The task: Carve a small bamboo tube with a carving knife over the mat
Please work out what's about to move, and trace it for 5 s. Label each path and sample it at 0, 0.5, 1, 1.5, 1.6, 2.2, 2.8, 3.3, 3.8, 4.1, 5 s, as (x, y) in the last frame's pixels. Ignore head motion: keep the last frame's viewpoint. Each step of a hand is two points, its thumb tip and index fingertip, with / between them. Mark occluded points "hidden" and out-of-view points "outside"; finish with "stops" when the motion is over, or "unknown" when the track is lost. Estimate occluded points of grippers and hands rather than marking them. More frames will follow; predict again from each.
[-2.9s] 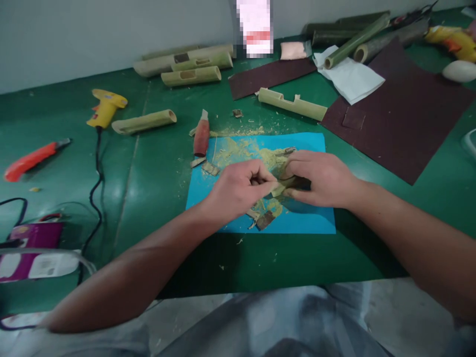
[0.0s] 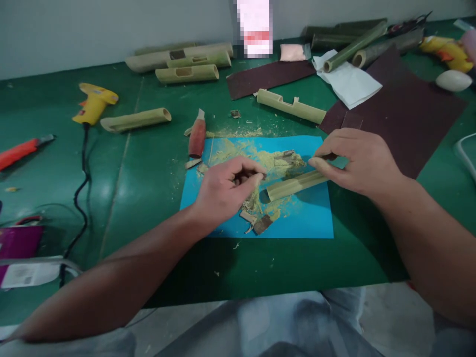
short green bamboo tube with a cut-out slot: (297, 184) (298, 184) (292, 187) (289, 193) stops
small folded piece of brown sandpaper: (253, 177) (252, 182) (254, 187) (253, 191) (252, 191) (255, 187) (258, 187) (254, 192) (260, 188) (253, 188) (257, 183)
left hand: (258, 175)/(263, 175) (265, 182)/(270, 184) (268, 190)/(271, 191) (270, 196)/(270, 199) (270, 198)/(270, 199) (268, 194)/(266, 195) (271, 194)/(269, 195) (270, 200)/(267, 201) (270, 194)/(268, 196) (268, 196)/(265, 198) (271, 184)/(271, 186)
right hand: (310, 161)/(313, 162) (299, 194)/(296, 175) (294, 191)/(293, 189) (295, 196)/(291, 193) (295, 197)/(290, 192) (294, 196)/(293, 193) (295, 198)/(293, 194) (294, 198)/(293, 193) (296, 197)/(293, 193) (295, 197)/(293, 193) (293, 198)/(288, 188)

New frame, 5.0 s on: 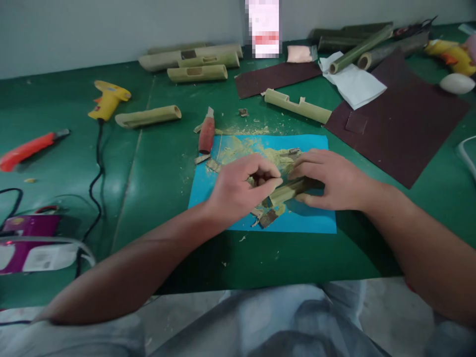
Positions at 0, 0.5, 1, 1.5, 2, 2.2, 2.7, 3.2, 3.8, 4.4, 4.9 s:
short green bamboo tube with a cut-out slot: (292, 189) (295, 192) (293, 169) (293, 176) (291, 174) (289, 172) (288, 175) (291, 172) (320, 161) (287, 158) (285, 152)
small folded piece of brown sandpaper: (265, 178) (268, 174) (263, 168) (260, 170) (260, 169) (260, 169) (261, 171) (256, 164) (271, 171) (265, 167) (263, 167)
left hand: (278, 179)/(279, 181) (275, 175)/(280, 173) (269, 169)/(274, 166) (269, 171)/(274, 168) (268, 170)/(273, 167) (268, 170)/(274, 166) (273, 169)/(278, 170) (268, 167)/(273, 163) (286, 174)/(284, 169) (276, 171)/(275, 168) (275, 170)/(276, 165)
right hand: (299, 194)/(294, 184) (313, 191)/(313, 185) (304, 176)/(305, 168) (303, 183)/(305, 180) (299, 187)/(301, 184) (294, 185)/(299, 182) (297, 185)/(300, 181) (299, 177)/(296, 166) (316, 165)/(322, 133) (286, 156)/(269, 131) (288, 149)/(273, 120)

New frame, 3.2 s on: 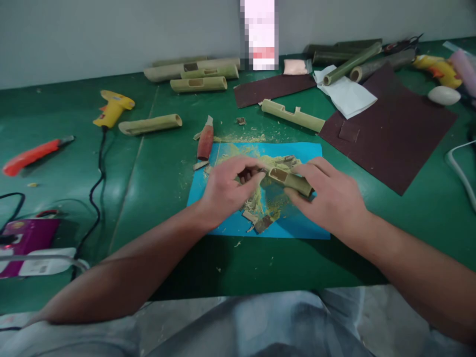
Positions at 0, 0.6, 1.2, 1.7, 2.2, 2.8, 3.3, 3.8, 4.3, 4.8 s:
short green bamboo tube with a cut-out slot: (285, 178) (309, 171) (277, 168) (276, 161) (272, 166) (272, 168) stops
small folded piece of brown sandpaper: (251, 172) (265, 179) (259, 174) (258, 174) (258, 175) (256, 174) (253, 176) (256, 178) stops
left hand: (262, 174)/(267, 171) (279, 181)/(278, 176) (270, 178)/(270, 175) (269, 177)/(270, 173) (272, 182)/(269, 173) (270, 175)/(267, 172) (264, 177)/(265, 167) (274, 172)/(264, 172) (274, 174)/(266, 170) (275, 173)/(264, 175)
right hand: (292, 184)/(290, 173) (305, 173)/(309, 144) (277, 165)/(259, 143) (279, 159)/(264, 132) (275, 163)/(255, 136) (278, 166)/(256, 141) (277, 166)/(255, 143) (276, 167)/(254, 144) (276, 166)/(256, 143) (274, 169)/(252, 146)

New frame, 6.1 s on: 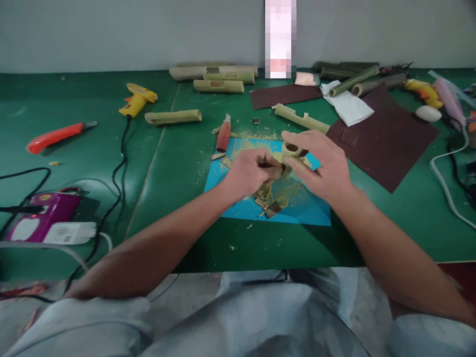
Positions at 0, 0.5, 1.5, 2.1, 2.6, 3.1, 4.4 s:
left hand: (289, 170)/(277, 171) (285, 167)/(275, 169) (286, 163)/(278, 162) (286, 160)/(278, 161) (287, 159)/(278, 162) (287, 163)/(275, 164) (289, 173)/(289, 158)

